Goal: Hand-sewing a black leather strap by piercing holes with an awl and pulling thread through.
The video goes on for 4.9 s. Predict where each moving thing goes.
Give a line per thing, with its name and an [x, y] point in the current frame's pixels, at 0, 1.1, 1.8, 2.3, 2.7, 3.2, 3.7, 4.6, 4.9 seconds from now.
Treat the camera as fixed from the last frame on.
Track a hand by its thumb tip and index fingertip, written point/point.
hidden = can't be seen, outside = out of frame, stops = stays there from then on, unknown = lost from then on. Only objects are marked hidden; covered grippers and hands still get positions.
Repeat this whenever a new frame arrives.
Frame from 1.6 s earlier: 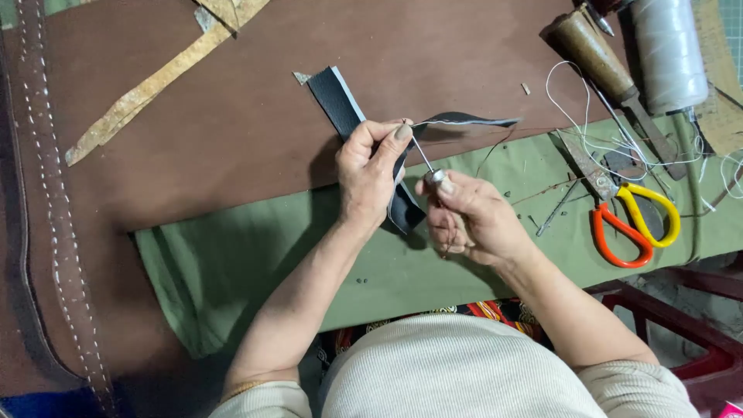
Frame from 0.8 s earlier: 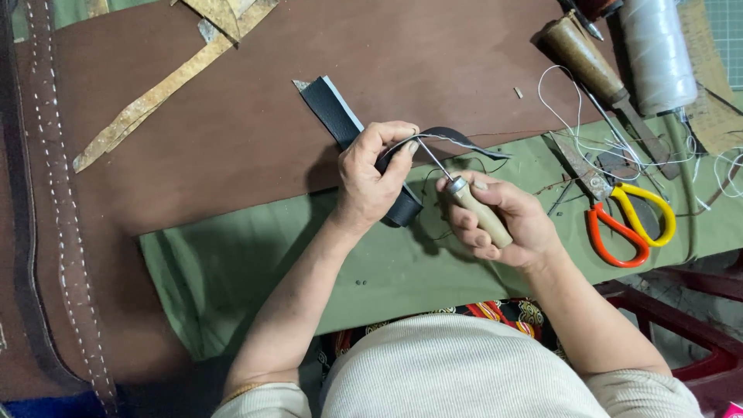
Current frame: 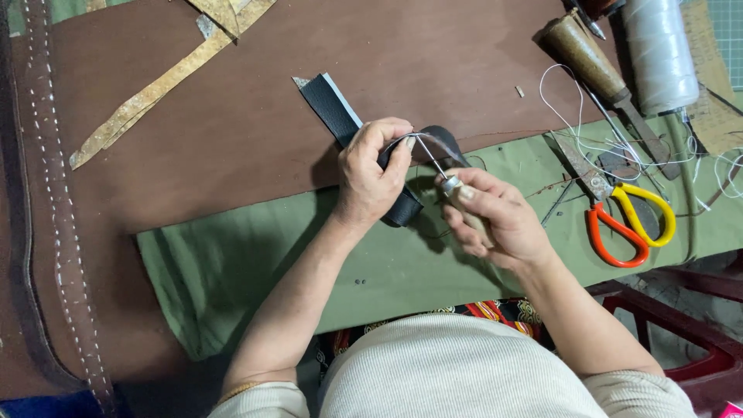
black leather strap: [402, 206] [399, 209] [403, 208] [397, 206] [394, 201] [393, 193] [400, 200] [404, 208] [401, 163]
wooden-handled awl: [460, 195] [459, 196] [446, 191] [519, 172] [581, 180] [670, 182] [528, 191] [459, 195] [459, 195]
brown sewing thread with needle: [476, 163] [476, 163] [476, 163] [456, 124] [477, 122] [487, 121] [476, 118] [426, 121] [421, 132]
left hand: [407, 137]/[406, 131] [404, 143]/[422, 134] [404, 141]/[421, 121] [401, 134]/[391, 95] [394, 133]/[379, 93] [384, 128]/[370, 90] [399, 135]/[387, 97] [414, 141]/[412, 107] [416, 146]/[417, 114]
right hand: [462, 192]/[446, 181] [469, 184]/[450, 179] [440, 204]/[449, 173] [486, 174]/[500, 159] [568, 203]/[580, 170] [643, 203]/[665, 162] [514, 211]/[519, 178] [475, 128]/[469, 130] [444, 129]/[444, 129]

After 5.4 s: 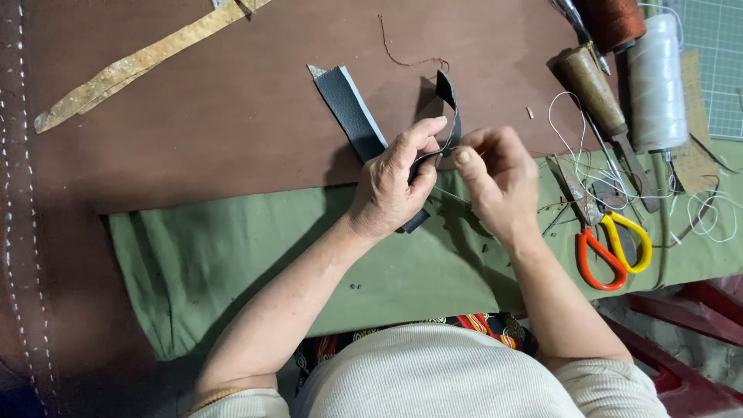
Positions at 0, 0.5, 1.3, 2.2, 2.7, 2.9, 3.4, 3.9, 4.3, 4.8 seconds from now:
black leather strap: [416, 168] [415, 164] [420, 159] [402, 203] [393, 198] [397, 199] [396, 197] [421, 126] [434, 140] [471, 144]
brown sewing thread with needle: [455, 149] [498, 167] [458, 160] [496, 177] [471, 160] [461, 153] [435, 135] stops
left hand: [431, 155]/[441, 122] [423, 150]/[435, 121] [430, 152]/[439, 123] [408, 134]/[412, 98] [394, 127]/[393, 87] [395, 126]/[395, 85] [400, 132]/[404, 93] [408, 129]/[410, 114] [423, 142]/[424, 141] [475, 124]/[479, 116]
right hand: [461, 149]/[464, 143] [579, 116]/[562, 139] [467, 173]/[470, 173] [663, 312]/[682, 302] unknown

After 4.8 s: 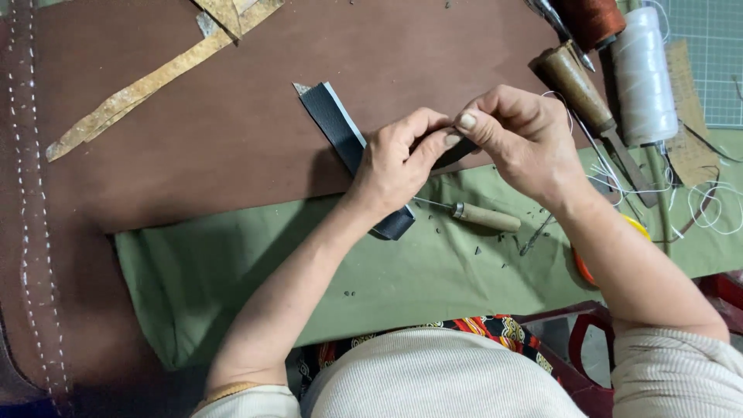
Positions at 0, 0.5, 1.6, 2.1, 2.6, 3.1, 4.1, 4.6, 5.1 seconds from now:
black leather strap: [450, 153] [451, 157] [448, 167] [446, 179] [444, 174] [426, 155] [414, 158] [415, 162] [413, 168]
wooden-handled awl: [474, 214] [474, 214] [474, 214] [474, 214] [474, 214] [474, 214] [474, 214] [459, 207] [459, 194]
brown sewing thread with needle: [419, 146] [419, 146] [419, 146] [419, 146] [419, 146] [419, 146] [491, 117] stops
left hand: [452, 134]/[456, 126] [442, 150]/[435, 157] [442, 164]/[439, 170] [451, 190]/[439, 189] [443, 184]/[432, 192] [413, 164]/[413, 164] [410, 166]/[407, 155] [411, 173]/[408, 159] [406, 168]/[412, 154]
right hand: [455, 117]/[462, 125] [483, 92]/[488, 108] [509, 80]/[508, 92] [524, 77]/[519, 95] [493, 84]/[495, 103] [529, 94]/[531, 110] [638, 189]/[630, 163] [446, 221]/[452, 189] [453, 206]/[450, 182]

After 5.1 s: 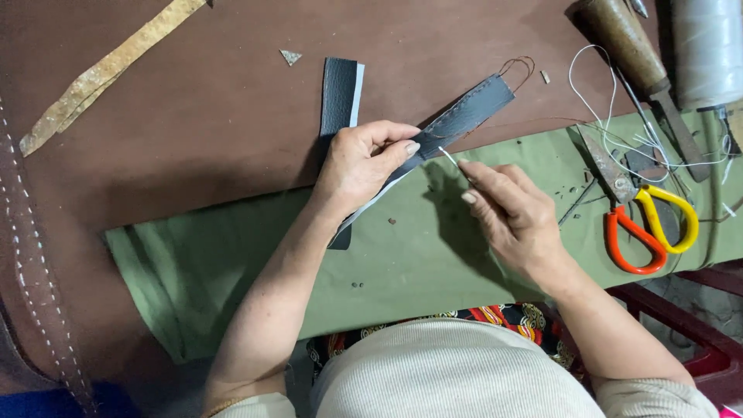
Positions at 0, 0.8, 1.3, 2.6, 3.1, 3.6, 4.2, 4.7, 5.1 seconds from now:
black leather strap: [420, 149] [408, 151] [420, 174] [477, 219] [493, 216] [515, 230] [515, 237] [523, 242] [525, 246]
wooden-handled awl: [474, 181] [466, 192] [473, 205] [510, 217] hidden hidden hidden hidden hidden
left hand: [413, 149]/[419, 132] [407, 130]/[413, 124] [423, 149]/[430, 141] [479, 186]/[490, 180] [486, 189]/[497, 181] [509, 203]/[519, 198] [507, 218]/[511, 215] [515, 219]/[513, 218] [519, 221]/[522, 233]
right hand: [467, 194]/[464, 167] [459, 192]/[457, 171] [470, 203]/[463, 189] [482, 203]/[477, 185] [512, 221]/[525, 172] [541, 181]/[532, 188] [545, 190]/[529, 195] [542, 194]/[525, 195] [539, 199]/[530, 194]

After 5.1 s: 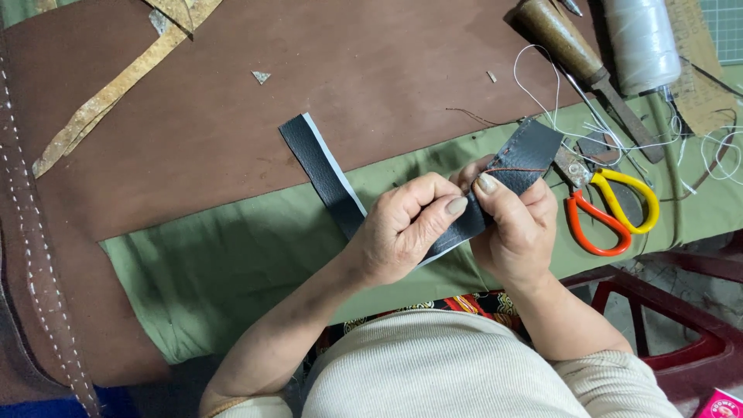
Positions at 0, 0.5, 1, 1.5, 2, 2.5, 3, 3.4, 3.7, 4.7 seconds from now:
black leather strap: [467, 223] [471, 220] [471, 219] [478, 215] [472, 220] [472, 195] [459, 205] [461, 197] [460, 199] [450, 193]
brown sewing thread with needle: [515, 170] [515, 170] [515, 170] [515, 170] [515, 170] [515, 170] [465, 175] [469, 168] [449, 181] [447, 159]
left hand: [455, 198]/[463, 211] [459, 205]/[461, 209] [457, 205]/[464, 203] [460, 211]/[461, 209] [462, 209]/[462, 210] [457, 190]/[458, 189] [455, 190]/[454, 194] [456, 184]/[452, 189] [459, 182]/[457, 184] [445, 174]/[442, 182]
right hand: [476, 179]/[470, 176] [479, 173]/[477, 178] [487, 175]/[478, 182] [520, 180]/[475, 185] [481, 185]/[470, 189] [503, 189]/[504, 214] [480, 172]/[476, 158] [500, 174]/[496, 166] [484, 170]/[463, 164] [471, 160]/[468, 151]

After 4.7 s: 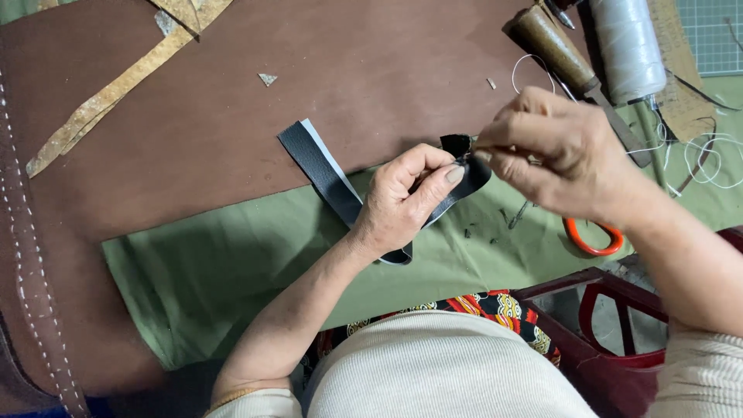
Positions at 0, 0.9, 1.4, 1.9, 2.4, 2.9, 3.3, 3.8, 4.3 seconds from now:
black leather strap: [460, 190] [478, 224] [492, 209] [427, 188] [419, 208] [426, 209] [413, 206] [400, 208] [400, 195]
wooden-handled awl: hidden hidden hidden [464, 178] [456, 217] [476, 224] [466, 221] [458, 214] [458, 214]
brown sewing thread with needle: [471, 151] [459, 176] [466, 143] [478, 159] [494, 180] stops
left hand: [455, 172]/[451, 180] [473, 217]/[475, 207] [465, 214]/[467, 209] [421, 161]/[425, 169] [417, 171]/[423, 180] [421, 198]/[410, 183] [406, 182]/[403, 176] [406, 181]/[406, 170] [415, 195]/[410, 185]
right hand: [481, 158]/[478, 150] [458, 159]/[445, 157] [465, 94]/[469, 85] [460, 195]/[466, 163] [462, 225]/[441, 225] [468, 236]/[470, 215] [454, 233]/[465, 210] [469, 197]/[465, 169] [451, 192]/[471, 182]

